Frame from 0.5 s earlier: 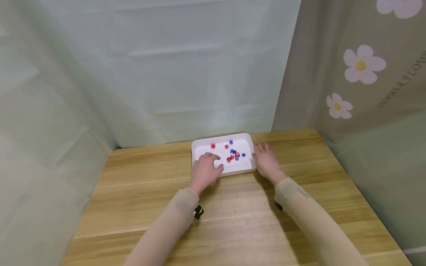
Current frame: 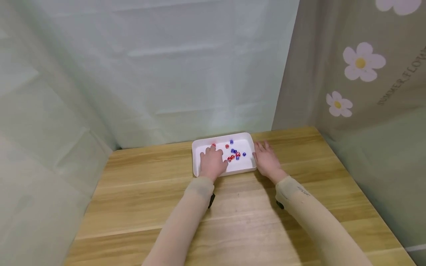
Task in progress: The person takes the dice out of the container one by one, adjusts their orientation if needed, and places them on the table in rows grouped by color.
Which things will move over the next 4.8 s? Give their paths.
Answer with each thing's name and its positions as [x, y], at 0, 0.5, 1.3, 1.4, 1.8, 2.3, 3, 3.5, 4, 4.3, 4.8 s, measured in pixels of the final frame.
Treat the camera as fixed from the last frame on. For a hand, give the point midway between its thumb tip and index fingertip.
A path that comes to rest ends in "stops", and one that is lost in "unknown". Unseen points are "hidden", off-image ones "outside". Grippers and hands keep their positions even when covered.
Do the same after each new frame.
red die with white pips: [229, 159] [229, 159] [229, 159] [229, 159] [230, 159] [230, 158] [230, 156] [232, 157] [228, 163] [226, 168] [218, 178]
left hand: [217, 160] [221, 159] [222, 160] [222, 159] [222, 159] [221, 159] [223, 155] [227, 158] [222, 164] [220, 170] [214, 181]

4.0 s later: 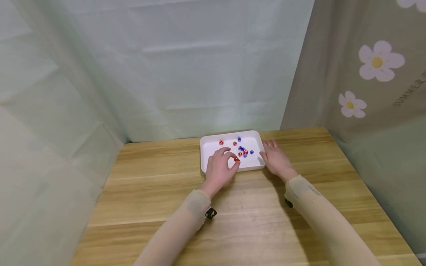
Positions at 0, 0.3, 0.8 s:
red die with white pips: [236, 160] [234, 165] [226, 175]
left hand: [230, 161] [228, 167] [221, 177]

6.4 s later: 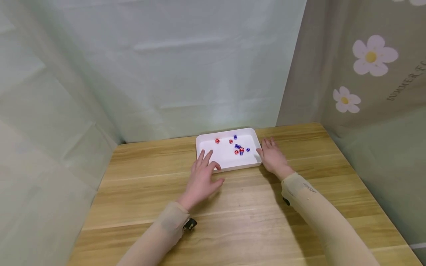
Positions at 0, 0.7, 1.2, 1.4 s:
left hand: [214, 176] [223, 162] [227, 156] [230, 155]

